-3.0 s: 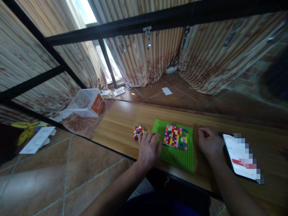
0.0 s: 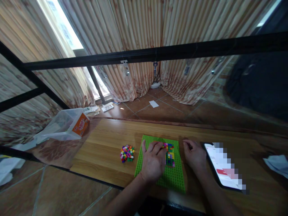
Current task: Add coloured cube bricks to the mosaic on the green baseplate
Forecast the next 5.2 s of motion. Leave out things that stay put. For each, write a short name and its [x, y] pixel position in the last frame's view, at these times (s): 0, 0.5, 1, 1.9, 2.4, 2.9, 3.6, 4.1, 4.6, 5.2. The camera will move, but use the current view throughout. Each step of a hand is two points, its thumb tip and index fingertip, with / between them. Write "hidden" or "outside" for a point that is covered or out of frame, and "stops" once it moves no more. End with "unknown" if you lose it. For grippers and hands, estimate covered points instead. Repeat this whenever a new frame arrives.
small cube brick: hidden hidden hidden [130, 157] [159, 147] hidden hidden hidden hidden hidden
left hand: [166, 155]/[168, 151] [165, 160]/[167, 149] [124, 167]/[121, 163] [129, 161]/[132, 159] [159, 154]/[165, 152] [163, 152]/[165, 154] [164, 154]/[164, 155] [164, 153]/[163, 155] [163, 150]/[163, 153] [162, 148]/[161, 140]

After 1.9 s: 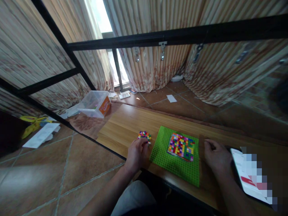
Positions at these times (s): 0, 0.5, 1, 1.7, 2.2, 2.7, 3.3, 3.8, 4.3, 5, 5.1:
small cube brick: [148, 141] [179, 138] hidden hidden hidden hidden hidden hidden hidden hidden hidden
small yellow cube brick: hidden hidden hidden hidden hidden hidden hidden hidden hidden [160, 139] [166, 139]
left hand: [147, 144]/[150, 143] [178, 145]/[185, 144] [182, 144]/[183, 147] [183, 146]/[182, 147] [184, 145]/[181, 147] [182, 142]/[181, 145] [181, 140]/[181, 133] [182, 140]/[179, 133] [151, 144]/[153, 143] [160, 139]/[163, 139] [165, 139]/[169, 139]

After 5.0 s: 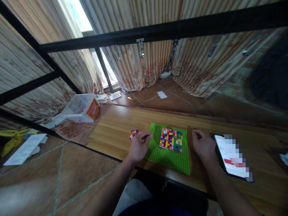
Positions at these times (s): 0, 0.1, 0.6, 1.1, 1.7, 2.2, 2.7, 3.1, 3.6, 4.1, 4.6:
small yellow cube brick: [150, 136] [156, 136] [169, 134] hidden hidden hidden hidden hidden hidden hidden hidden
small cube brick: hidden hidden hidden hidden hidden hidden hidden hidden hidden [155, 133] [168, 132]
left hand: [150, 136]/[153, 135] [155, 136]/[159, 134] [169, 135]/[172, 135] [168, 136]/[169, 135] [167, 135]/[170, 136] [168, 135]/[170, 137] [158, 137]/[161, 137] [130, 138]/[134, 135] [135, 137]/[138, 136] [153, 135]/[158, 135] [167, 134]/[171, 134]

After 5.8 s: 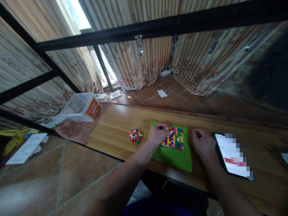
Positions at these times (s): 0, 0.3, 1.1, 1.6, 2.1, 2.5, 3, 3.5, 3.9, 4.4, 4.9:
left hand: [170, 133]/[169, 128] [166, 135]/[164, 126] [140, 137]/[143, 136] [142, 136]/[143, 136] [150, 137]/[154, 136] [164, 134]/[169, 129] [164, 133]/[170, 128] [162, 129]/[164, 124] [167, 129]/[167, 125] [168, 129]/[167, 126] [167, 123]/[168, 129]

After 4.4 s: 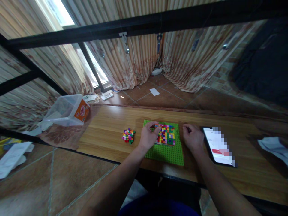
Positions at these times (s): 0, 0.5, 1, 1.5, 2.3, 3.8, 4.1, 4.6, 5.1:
left hand: [160, 127]/[159, 124] [158, 121]/[160, 127] [162, 124]/[164, 130] [162, 124]/[164, 131] [134, 133]/[136, 135] [155, 131]/[158, 129] [156, 131]/[159, 129] stops

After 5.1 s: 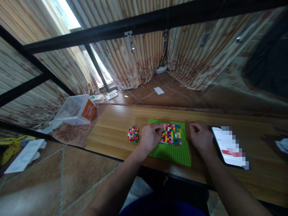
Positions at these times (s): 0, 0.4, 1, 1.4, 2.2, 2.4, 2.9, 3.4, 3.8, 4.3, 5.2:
left hand: [161, 130]/[165, 131] [160, 130]/[165, 132] [161, 130]/[164, 133] [163, 136]/[165, 136] [159, 130]/[163, 130] [159, 130]/[163, 129] [160, 130]/[162, 129] [161, 126]/[162, 127] [162, 127]/[162, 128] [129, 129]/[134, 125] [131, 129]/[135, 130]

